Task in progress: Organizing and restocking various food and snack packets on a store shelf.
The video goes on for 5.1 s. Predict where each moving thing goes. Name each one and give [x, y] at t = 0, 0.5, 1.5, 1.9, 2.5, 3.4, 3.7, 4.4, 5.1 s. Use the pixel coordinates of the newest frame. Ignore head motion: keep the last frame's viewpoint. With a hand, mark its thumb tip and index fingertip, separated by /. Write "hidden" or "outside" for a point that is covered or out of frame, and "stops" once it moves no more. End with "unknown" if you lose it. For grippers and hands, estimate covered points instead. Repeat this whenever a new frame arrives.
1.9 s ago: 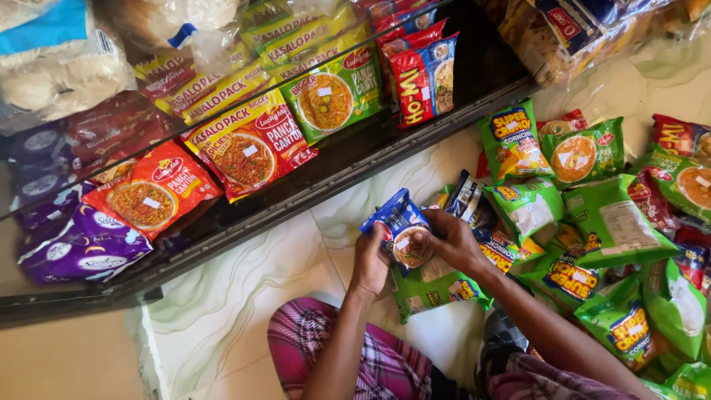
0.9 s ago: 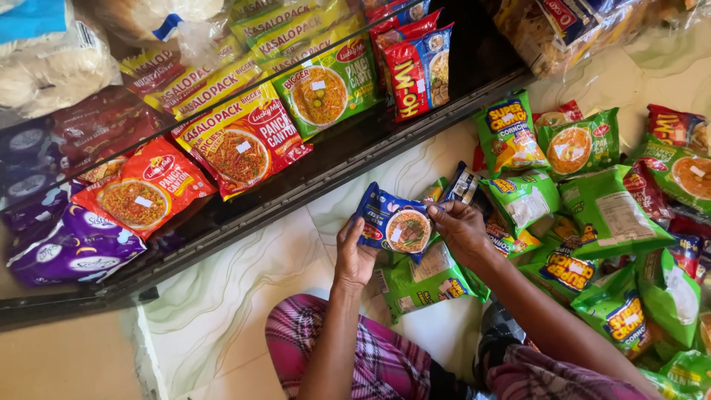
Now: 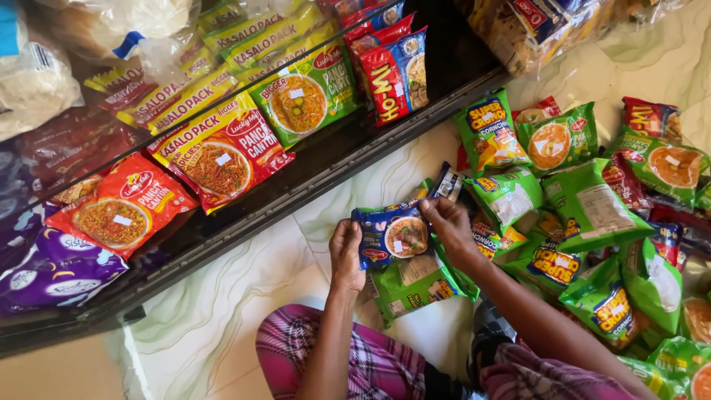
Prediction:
blue instant noodle packet: [392, 234] [392, 236] [393, 237] [385, 233] [380, 218] [388, 210] [415, 186] [502, 38] outside
left hand: [357, 223]/[359, 228] [351, 220]/[356, 236] [350, 219]/[356, 234] [340, 219]/[352, 231] [380, 233]/[380, 222] [375, 222]/[378, 210] [412, 211]/[409, 192] [500, 63]/outside [483, 4]/outside
right hand: [423, 204]/[420, 211] [421, 204]/[427, 212] [428, 202]/[429, 213] [414, 209]/[410, 198] [406, 230]/[404, 204] [414, 227]/[405, 212] [437, 210]/[436, 187] [516, 66]/[523, 41] [494, 10]/outside

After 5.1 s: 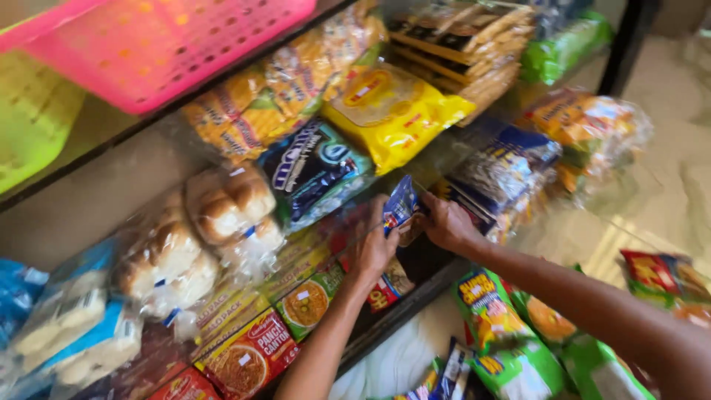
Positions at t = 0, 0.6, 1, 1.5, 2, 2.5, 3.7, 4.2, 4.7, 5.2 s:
blue instant noodle packet: [403, 209] [410, 191] hidden hidden hidden hidden hidden hidden hidden hidden
left hand: [397, 231]/[384, 197] [392, 197]/[411, 172] [387, 193]/[398, 172] [379, 193]/[378, 181] [375, 194]/[376, 177] [378, 193]/[376, 172] [332, 259]/[328, 251] [326, 256]/[332, 255] [323, 248]/[319, 253] [338, 238]/[332, 244]
right hand: [416, 222]/[420, 208] [412, 204]/[413, 187] [401, 211]/[399, 186] [389, 223]/[386, 198] [386, 225]/[378, 212] [386, 233]/[380, 222] [386, 209]/[381, 214] [366, 208]/[348, 217] [363, 202]/[349, 207] [374, 195]/[365, 196]

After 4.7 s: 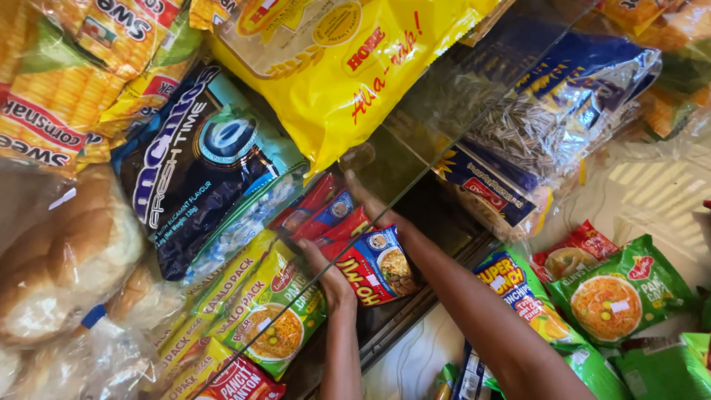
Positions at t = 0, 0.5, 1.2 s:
bunch of red Ho-Mi noodle packets: [350, 241] [369, 222] [364, 229]
left hand: [299, 245]/[301, 232] [324, 210]/[321, 206] [291, 205]/[310, 192]
right hand: [349, 169]/[330, 169] [369, 144]/[356, 141] [365, 149]/[343, 164]

